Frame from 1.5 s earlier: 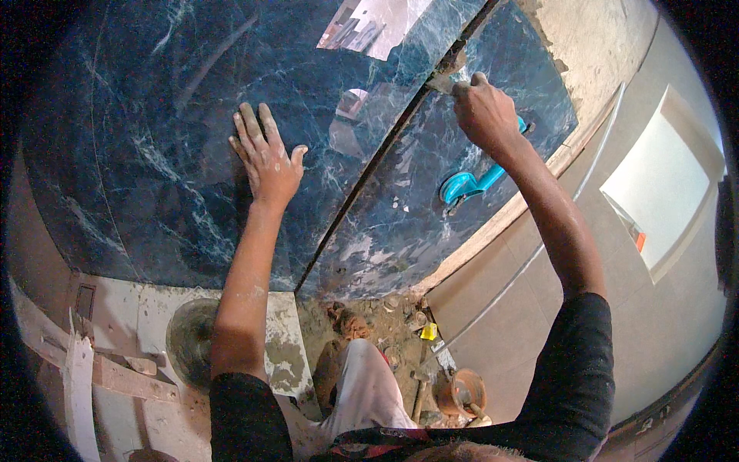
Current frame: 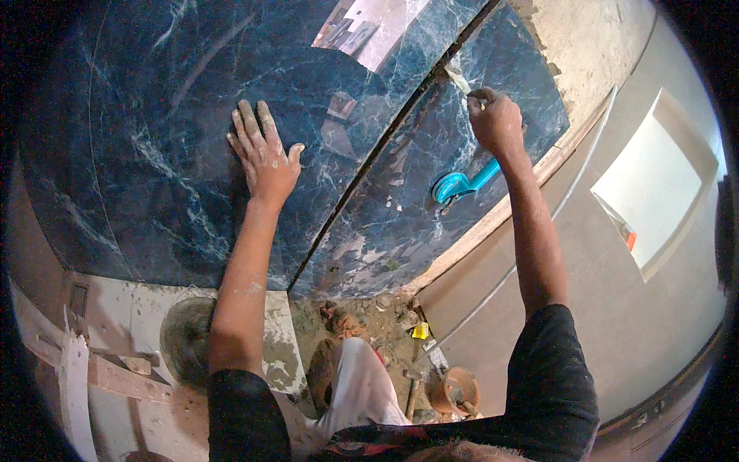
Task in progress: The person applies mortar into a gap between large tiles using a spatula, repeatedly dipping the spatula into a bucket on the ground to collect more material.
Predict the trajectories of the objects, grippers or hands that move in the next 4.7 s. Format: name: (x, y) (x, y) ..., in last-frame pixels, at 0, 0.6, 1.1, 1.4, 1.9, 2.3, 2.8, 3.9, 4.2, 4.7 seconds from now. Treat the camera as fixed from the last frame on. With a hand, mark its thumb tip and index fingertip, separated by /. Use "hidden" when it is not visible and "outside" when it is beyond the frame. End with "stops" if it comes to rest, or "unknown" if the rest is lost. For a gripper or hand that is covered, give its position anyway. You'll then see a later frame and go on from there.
metal spatula with wooden handle: (465, 89) (456, 84) (443, 81) (464, 60) (461, 56) (440, 78) (450, 66) (452, 61) (461, 50) (460, 50)
right hand: (472, 99)/(473, 94) (472, 99)/(470, 95) (461, 91)/(458, 86) (476, 67)/(476, 65) (472, 55)/(474, 55) (452, 79)/(458, 81) (464, 72)/(467, 69) (467, 65)/(469, 65) (478, 56)/(478, 54) (475, 52)/(479, 53)

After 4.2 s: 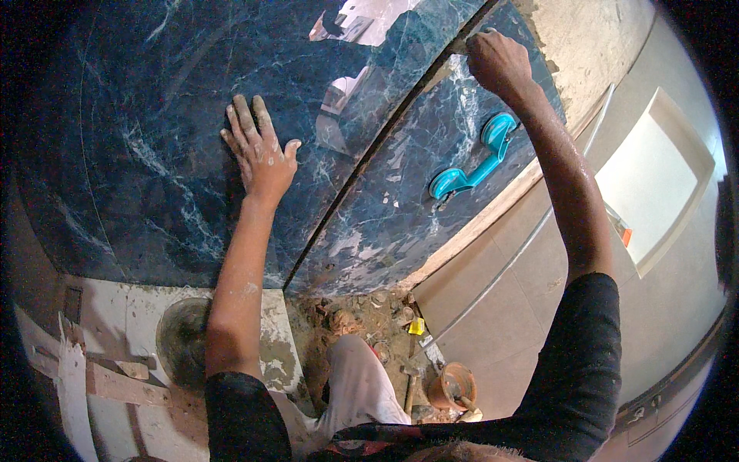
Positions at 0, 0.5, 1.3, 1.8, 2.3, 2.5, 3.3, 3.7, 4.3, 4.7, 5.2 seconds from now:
metal spatula with wooden handle: (462, 46) (460, 46) (468, 45) (466, 45) (463, 49) (454, 58) (456, 66) (434, 82) (460, 58) (501, 42) (479, 69)
right hand: (479, 52)/(479, 50) (477, 48)/(480, 49) (481, 45)/(485, 46) (480, 45)/(484, 47) (477, 50)/(482, 48) (466, 60)/(472, 60) (471, 68)/(474, 68) (450, 94)/(453, 94) (475, 63)/(476, 61) (508, 50)/(509, 48) (491, 77)/(491, 73)

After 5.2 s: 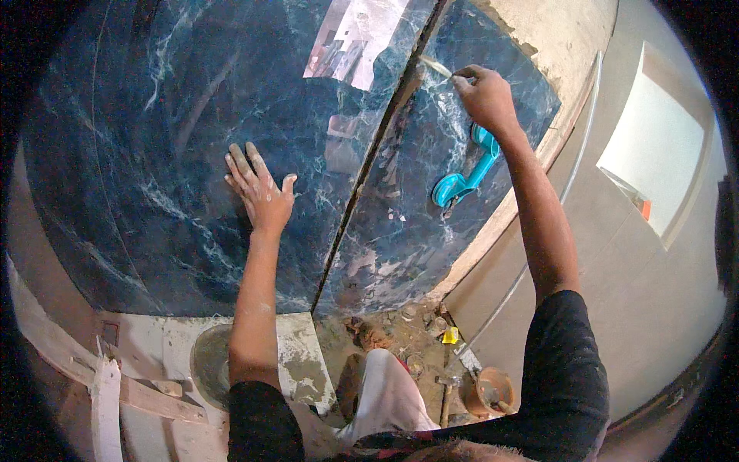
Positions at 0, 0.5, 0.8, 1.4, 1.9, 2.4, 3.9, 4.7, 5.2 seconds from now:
metal spatula with wooden handle: (446, 72) (434, 54) (429, 70) (461, 38) (442, 36) (442, 31) (451, 2) (434, 140) (330, 320)
right hand: (458, 77)/(459, 73) (443, 66)/(439, 66) (440, 81)/(435, 83) (476, 50)/(476, 39) (454, 40)/(454, 34) (456, 30)/(461, 26) outside/(473, 1) (453, 153)/(454, 144) (338, 325)/(334, 325)

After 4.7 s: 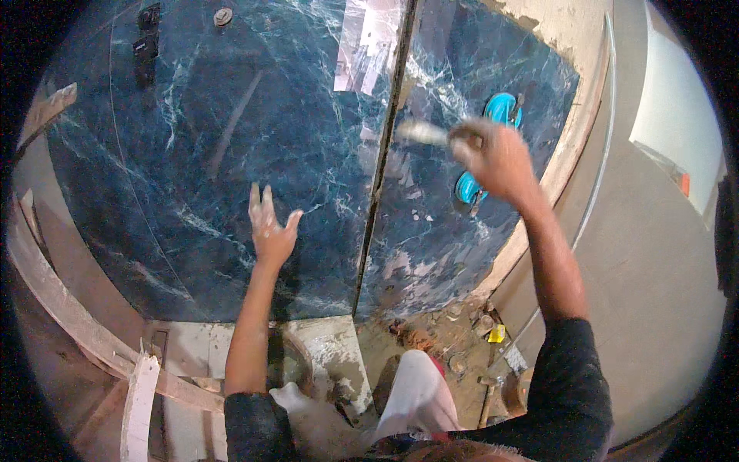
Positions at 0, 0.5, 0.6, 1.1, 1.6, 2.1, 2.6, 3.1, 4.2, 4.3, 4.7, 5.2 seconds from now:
metal spatula with wooden handle: (436, 136) (364, 321) (349, 330) (385, 256) (387, 222) (381, 231) (318, 372) (303, 357) (440, 169) (445, 148) (427, 109) (430, 114)
round bucket of grey mortar: (282, 365) (282, 365) (282, 365) (276, 369) (277, 366) (283, 359) (298, 351) (307, 352) (280, 361) stops
left hand: (299, 212)/(267, 186) (241, 358)/(216, 356) (246, 363)/(223, 364) (236, 378)/(226, 382) (234, 376)/(229, 378) (240, 370)/(236, 370) (270, 353)/(262, 352) (288, 348)/(279, 342) (241, 362)/(237, 364) (237, 363)/(235, 363) (241, 363)/(234, 364) (247, 363)/(238, 363)
right hand: (458, 146)/(459, 137) (372, 326)/(369, 325) (364, 339)/(363, 336) (392, 274)/(390, 272) (391, 235)/(392, 232) (384, 250)/(382, 245) (325, 375)/(327, 368) (313, 373)/(311, 366) (462, 183)/(451, 182) (463, 159)/(453, 158) (443, 120)/(436, 119) (452, 126)/(445, 115)

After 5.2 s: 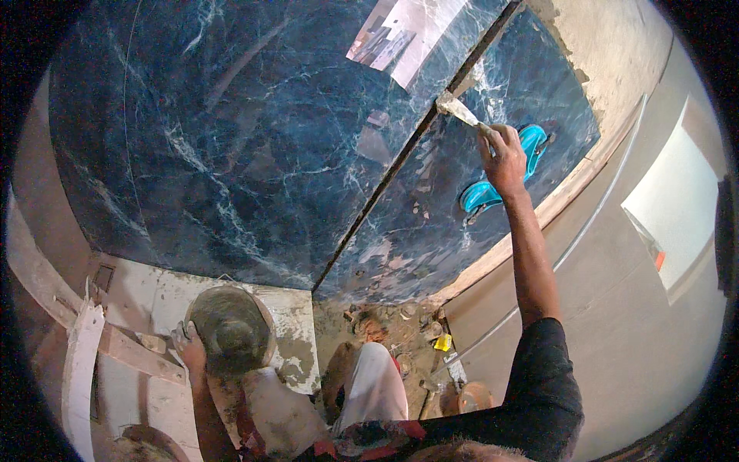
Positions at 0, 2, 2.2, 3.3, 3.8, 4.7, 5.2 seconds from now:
metal spatula with wooden handle: (469, 118) (467, 112) (458, 113) (453, 100) (457, 114) (449, 116) (459, 99)
right hand: (485, 137)/(484, 125) (486, 124)/(481, 114) (477, 125)/(473, 116) (474, 112)/(469, 108) (468, 134)/(465, 121) (466, 133)/(457, 121) (477, 113)/(464, 102)

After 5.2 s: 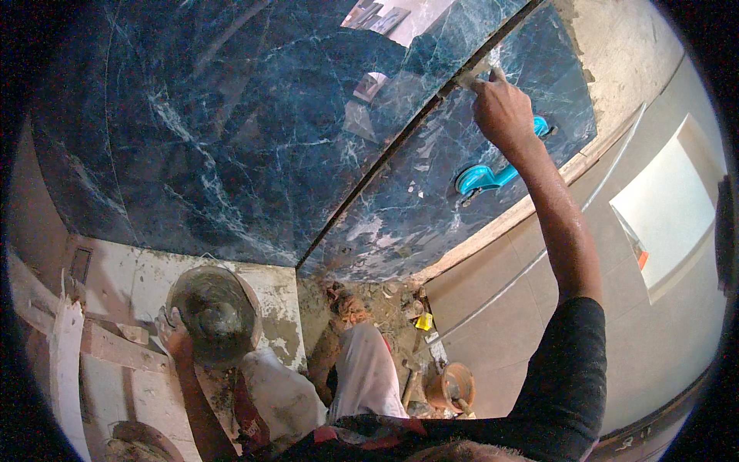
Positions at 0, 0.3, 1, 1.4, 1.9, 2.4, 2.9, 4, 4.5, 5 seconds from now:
metal spatula with wooden handle: (470, 81) (454, 96) (463, 85) (478, 72) (443, 112) (490, 79) (426, 172) (232, 309) (233, 334) (247, 328)
round bucket of grey mortar: (212, 315) (212, 315) (211, 315) (211, 315) (210, 316) (202, 318) (213, 307) (245, 312) stops
left hand: (173, 310)/(162, 308) (176, 314)/(163, 310) (176, 315)/(163, 310) (170, 318)/(164, 308) (174, 315)/(160, 310) (165, 320)/(151, 315) (169, 306)/(162, 308) (211, 301)/(199, 297) stops
right hand: (487, 98)/(474, 85) (475, 111)/(469, 105) (477, 101)/(475, 93) (494, 86)/(493, 83) (463, 128)/(455, 119) (501, 99)/(503, 89) (439, 185)/(441, 177) (237, 328)/(238, 323) (232, 338)/(233, 329) (260, 326)/(258, 325)

